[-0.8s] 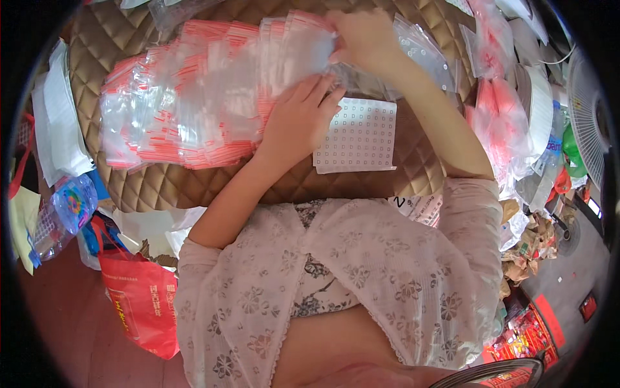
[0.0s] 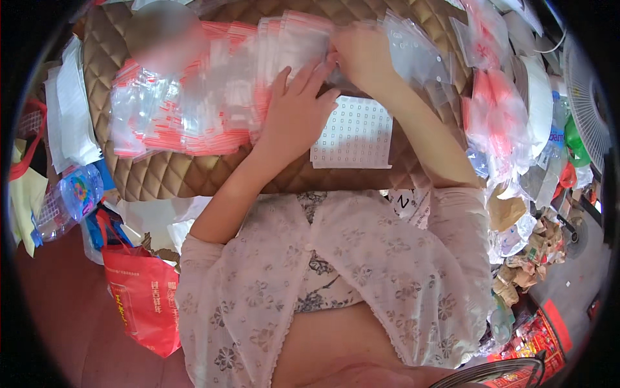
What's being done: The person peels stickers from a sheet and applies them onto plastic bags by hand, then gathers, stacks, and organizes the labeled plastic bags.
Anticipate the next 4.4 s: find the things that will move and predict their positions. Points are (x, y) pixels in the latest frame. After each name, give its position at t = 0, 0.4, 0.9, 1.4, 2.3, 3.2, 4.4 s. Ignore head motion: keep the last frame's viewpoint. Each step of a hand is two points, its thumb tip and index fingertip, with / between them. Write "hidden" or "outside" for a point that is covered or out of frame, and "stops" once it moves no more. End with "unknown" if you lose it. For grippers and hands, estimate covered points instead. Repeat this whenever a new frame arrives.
white sticker sheet: (353, 133) (359, 141) (343, 137) (351, 130) (349, 162) (316, 153) (355, 139)
small clear plastic bag: hidden hidden hidden hidden hidden (310, 53) (348, 54)
left hand: (332, 107)/(332, 91) (326, 103)/(335, 114) (317, 99)/(315, 96) (324, 102)/(326, 92) (354, 128)/(354, 121) (301, 106)/(308, 110) (320, 102)/(330, 82)
right hand: (329, 54)/(337, 45) (348, 106)/(342, 93) (332, 67)/(326, 52) (333, 60)/(343, 44) (392, 142)/(391, 139) (350, 132)/(341, 114) (356, 42)/(360, 22)

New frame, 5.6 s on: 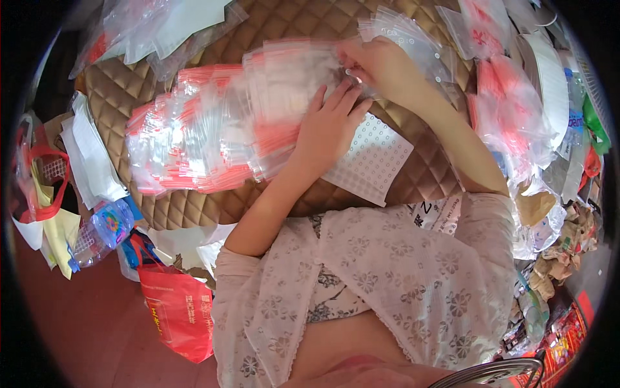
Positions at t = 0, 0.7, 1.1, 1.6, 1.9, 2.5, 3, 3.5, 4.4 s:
white sticker sheet: (368, 158) (368, 158) (368, 158) (368, 158) (368, 158) (350, 158) (343, 172) (348, 154) (348, 154)
small clear plastic bag: hidden (315, 74) (315, 74) (318, 69) (349, 66) (349, 72) (349, 72) hidden hidden
left hand: (355, 120)/(366, 101) (354, 119)/(366, 101) (353, 117)/(366, 100) (354, 115)/(367, 98) (356, 117)/(366, 100) (313, 127)/(324, 126) (309, 130)/(312, 145) (324, 125)/(324, 111) (330, 121)/(330, 105)
right hand: (355, 70)/(348, 57) (354, 60)/(348, 50) (352, 60)/(352, 59) (354, 60)/(353, 55) (366, 50)/(361, 39) (348, 130)/(337, 116) (347, 139)/(334, 126) (341, 85)/(329, 68) (332, 70)/(323, 49)

